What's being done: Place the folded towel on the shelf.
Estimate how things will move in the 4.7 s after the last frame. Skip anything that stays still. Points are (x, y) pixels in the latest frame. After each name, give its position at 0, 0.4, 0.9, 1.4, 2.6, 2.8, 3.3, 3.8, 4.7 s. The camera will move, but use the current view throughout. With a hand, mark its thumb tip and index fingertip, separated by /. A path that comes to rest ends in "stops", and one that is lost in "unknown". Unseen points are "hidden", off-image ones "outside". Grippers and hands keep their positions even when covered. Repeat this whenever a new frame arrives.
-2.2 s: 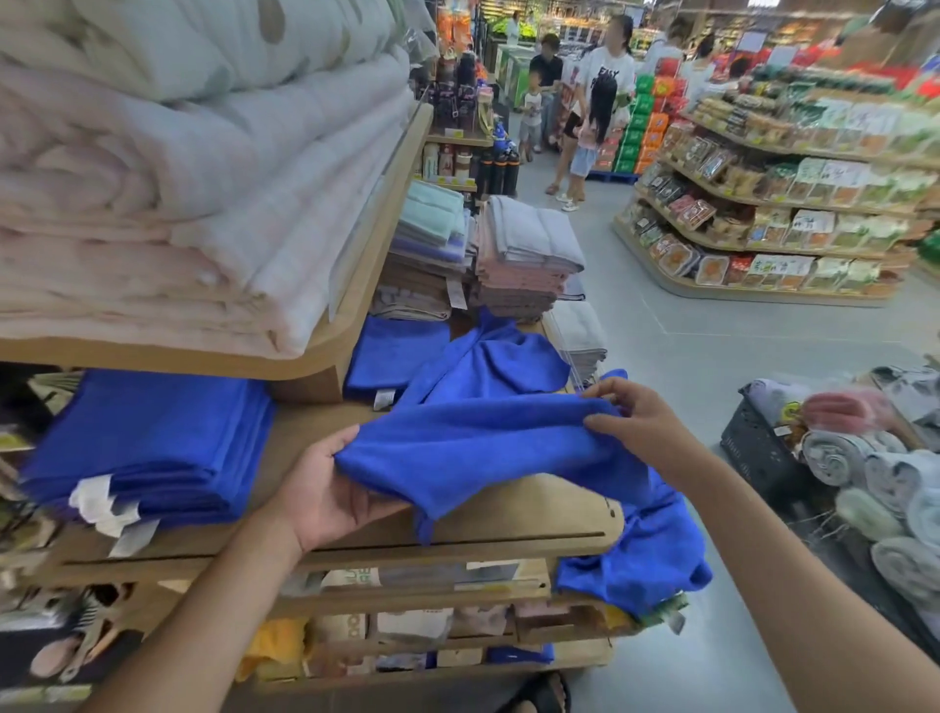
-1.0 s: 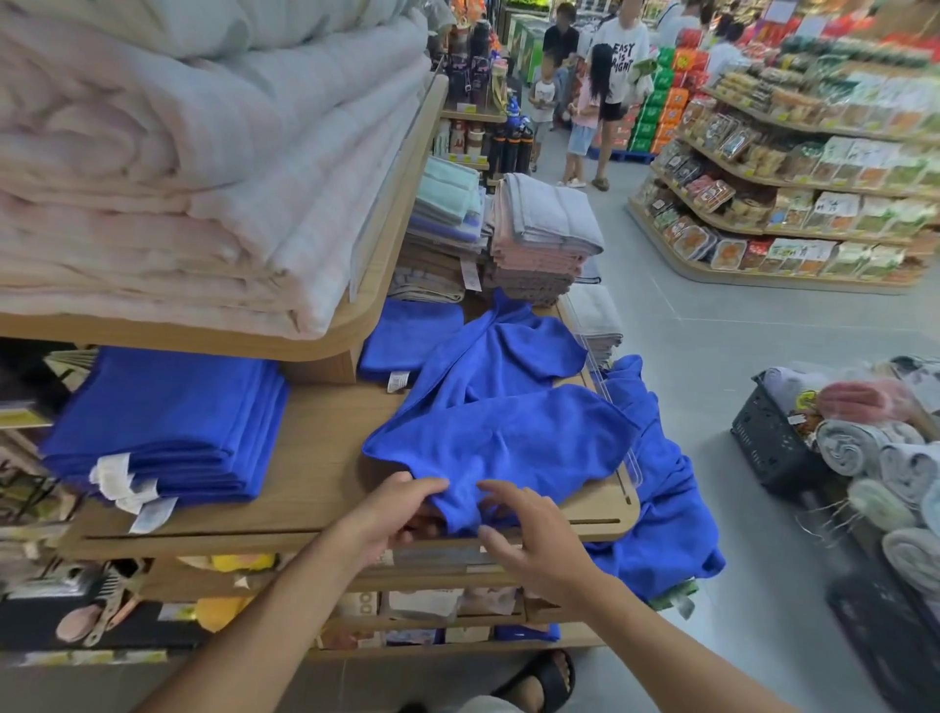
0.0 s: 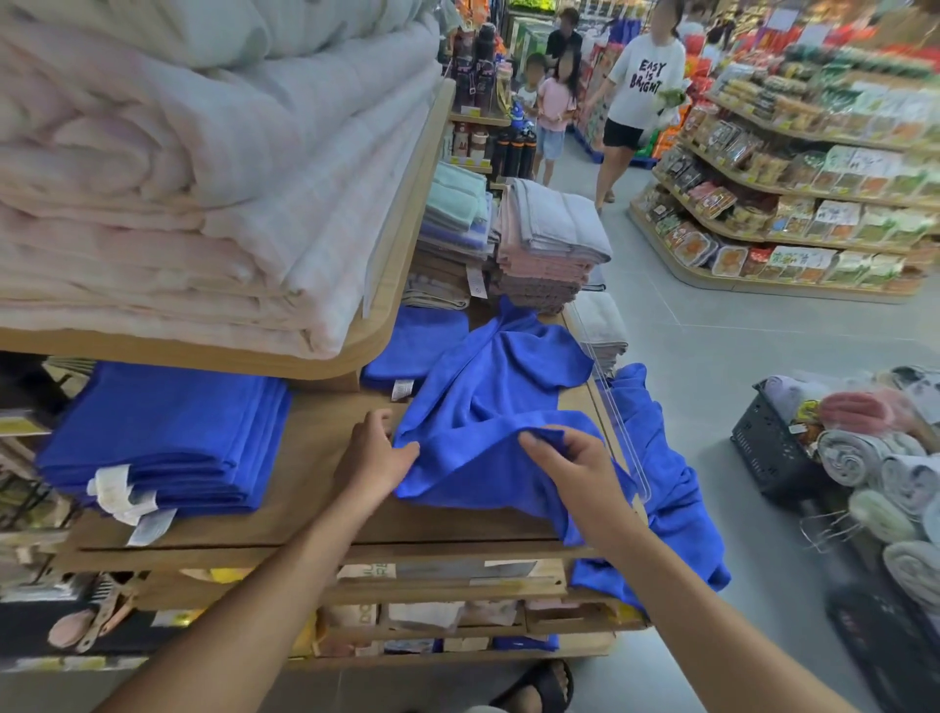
blue towel: (496, 426) (502, 435) (491, 438) (479, 457) (514, 464) (527, 462) (518, 449) (516, 482) (606, 322)
left hand: (414, 442)/(389, 416) (426, 401)/(418, 391) (403, 359)/(405, 358) (381, 438)/(377, 448) (495, 387)/(501, 391) (500, 430)/(506, 433) (500, 468)/(518, 471) (505, 439)/(519, 433) (562, 45)/(592, 38)
right hand: (521, 433)/(536, 466) (508, 474)/(529, 506) (513, 473)/(526, 506) (507, 485)/(533, 514) (520, 484)/(522, 503) (524, 501)/(523, 520) (518, 483)/(532, 487) (522, 456)/(536, 454) (718, 323)/(735, 323)

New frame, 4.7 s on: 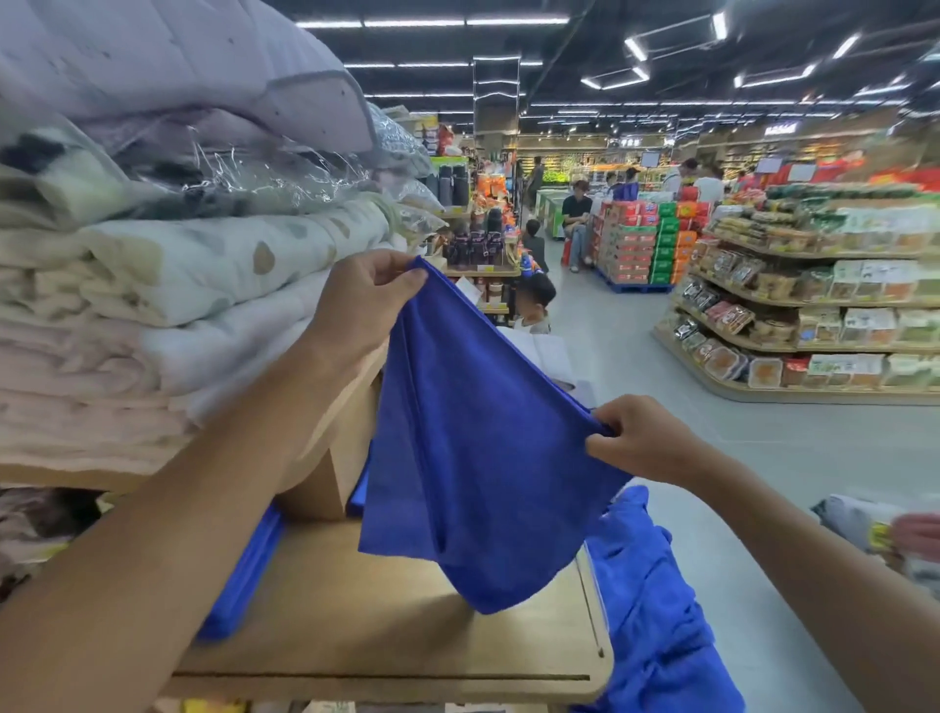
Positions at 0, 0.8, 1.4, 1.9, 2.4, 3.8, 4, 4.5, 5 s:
blue towel: (477, 448) (446, 565) (428, 620) (431, 560) (432, 571) (409, 600) (409, 600) (409, 600) (429, 584)
left hand: (419, 272)/(430, 269) (245, 437)/(253, 430) (292, 534)/(300, 533) unknown
right hand: (601, 444)/(619, 444) (704, 447)/(677, 448) (567, 523)/(563, 523) (540, 428)/(543, 429) (537, 463)/(539, 463) (419, 614)/(432, 572) (416, 609)/(432, 570) (497, 575)/(525, 535) (509, 585)/(539, 570)

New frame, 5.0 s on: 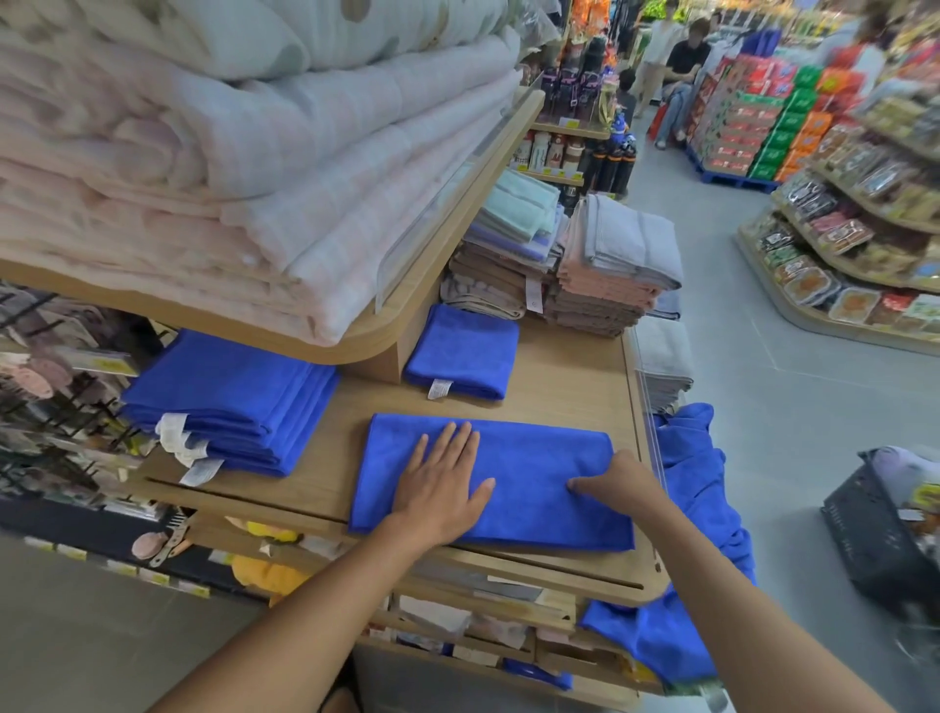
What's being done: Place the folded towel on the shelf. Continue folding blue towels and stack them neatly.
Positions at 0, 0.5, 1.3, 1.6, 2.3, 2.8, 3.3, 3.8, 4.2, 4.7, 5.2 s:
blue towel: (507, 481) (516, 479) (481, 487) (476, 494) (481, 477) (493, 487) (500, 410) (465, 336) (479, 335) stops
left hand: (488, 475)/(471, 425) (491, 477)/(472, 428) (425, 459)/(427, 429) (407, 460)/(419, 432) (470, 455)/(466, 416) (467, 457)/(460, 410) (472, 437)/(474, 433) (434, 361)/(437, 368) (448, 358)/(449, 366) (577, 453)/(578, 427) (618, 479)/(612, 437)
right hand: (569, 483)/(603, 475) (583, 449)/(585, 455) (475, 408)/(498, 404) (428, 452)/(443, 460) (485, 472)/(505, 429) (502, 455)/(521, 456) (521, 391)/(521, 377) (491, 345)/(502, 345) (507, 345)/(517, 340) (625, 378)/(616, 366) (702, 512)/(700, 500)

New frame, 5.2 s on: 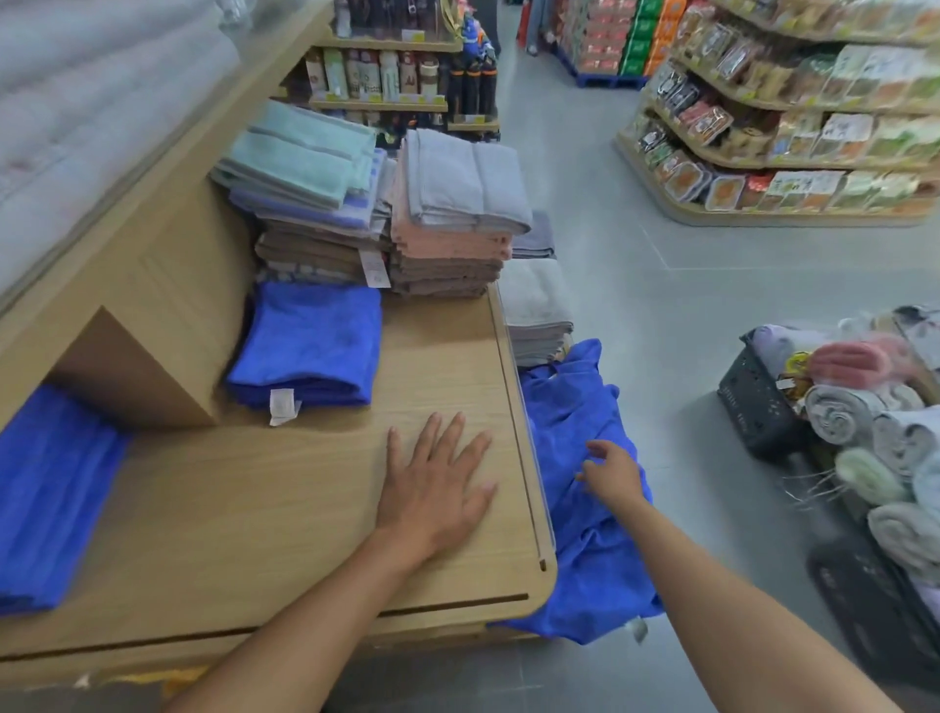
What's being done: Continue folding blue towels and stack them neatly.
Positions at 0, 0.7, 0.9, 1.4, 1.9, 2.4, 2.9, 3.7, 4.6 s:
blue towel: (576, 492) (581, 483) (590, 459) (446, 463) (360, 442) (393, 508) (399, 526) (461, 503) (352, 580)
left hand: (491, 475)/(482, 424) (499, 482)/(481, 428) (537, 499)/(530, 456) (250, 434)/(304, 423) (82, 554)/(137, 506) (284, 674)/(286, 639) (230, 555)/(213, 569) (386, 548)/(406, 552) (163, 701)/outside
right hand: (593, 469)/(591, 453) (547, 424)/(575, 441) (512, 431)/(541, 449) (578, 510)/(568, 444) (572, 305)/(556, 285) (444, 457)/(437, 442) (492, 506)/(482, 509) (355, 658)/(407, 681) (355, 556)/(397, 579)

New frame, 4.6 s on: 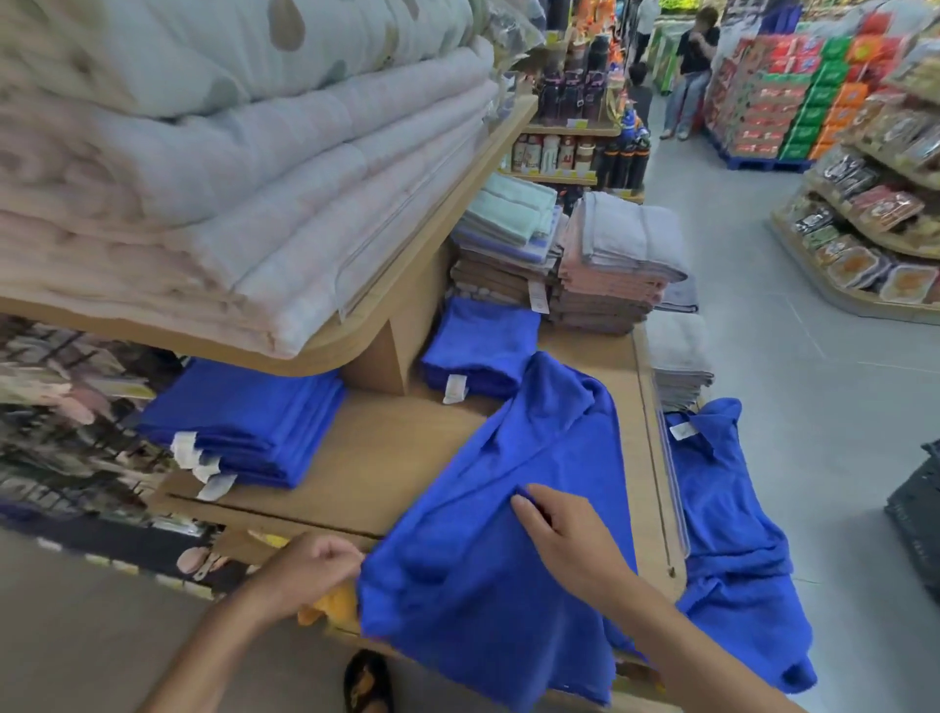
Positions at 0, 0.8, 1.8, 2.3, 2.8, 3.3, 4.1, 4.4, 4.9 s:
blue towel: (507, 522) (521, 492) (501, 511) (515, 541) (526, 511) (521, 382) (559, 276) (585, 250) (641, 294)
left hand: (363, 567)/(370, 583) (484, 411)/(490, 410) (457, 416)/(453, 415) (501, 398)/(527, 416) (539, 379)/(553, 396) (555, 118)/(546, 182) outside outside outside/(465, 34)
right hand: (517, 497)/(548, 526) (518, 512)/(542, 543) (510, 517)/(534, 544) (517, 414)/(512, 415) (531, 373)/(558, 388) (580, 208)/(595, 221) (661, 231)/(690, 248) (728, 289)/(739, 311) (910, 252)/outside

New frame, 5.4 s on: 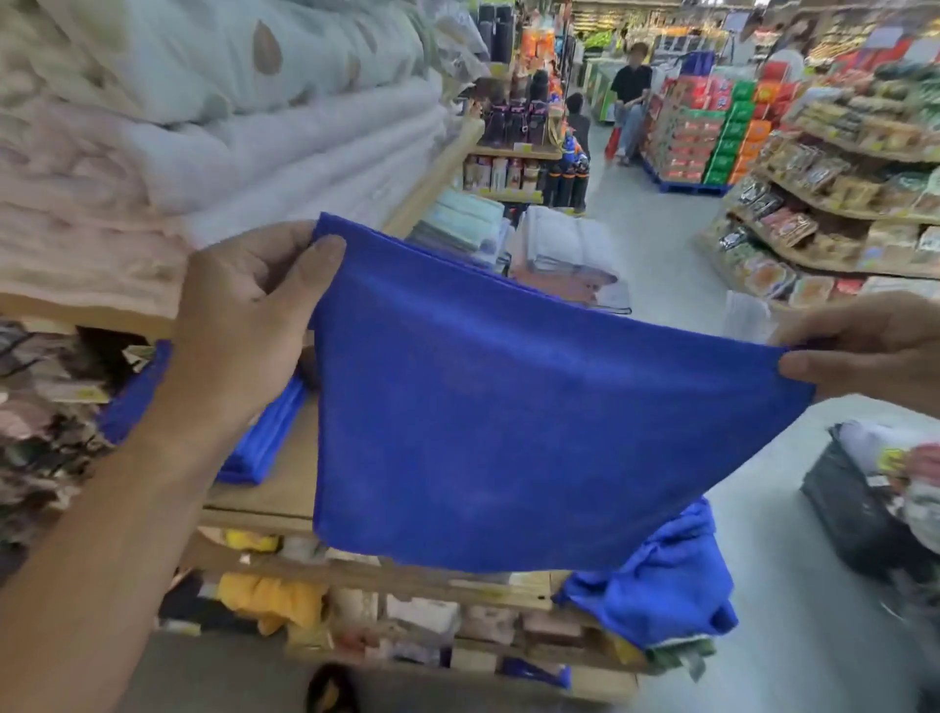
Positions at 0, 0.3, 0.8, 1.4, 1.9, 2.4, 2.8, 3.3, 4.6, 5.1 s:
blue towel: (514, 412) (488, 540) (472, 469) (477, 471) (474, 464) (470, 469) (473, 488) (478, 488) (465, 498) (465, 498)
left hand: (329, 234)/(360, 240) (336, 396)/(352, 392) (358, 328)/(358, 324) (364, 379)/(358, 387) (346, 495)/(344, 501) (325, 518)/(321, 517) (343, 452)/(347, 441) (378, 399)/(374, 394) (331, 499)/(355, 495) (427, 492)/(423, 456)
right hand: (779, 361)/(758, 347) (656, 446)/(654, 436) (602, 357)/(594, 360) (594, 373)/(600, 349) (510, 573)/(502, 512) (534, 544)/(505, 523) (543, 423)/(539, 413) (560, 390)/(564, 376) (566, 516)/(558, 516) (470, 508)/(503, 467)

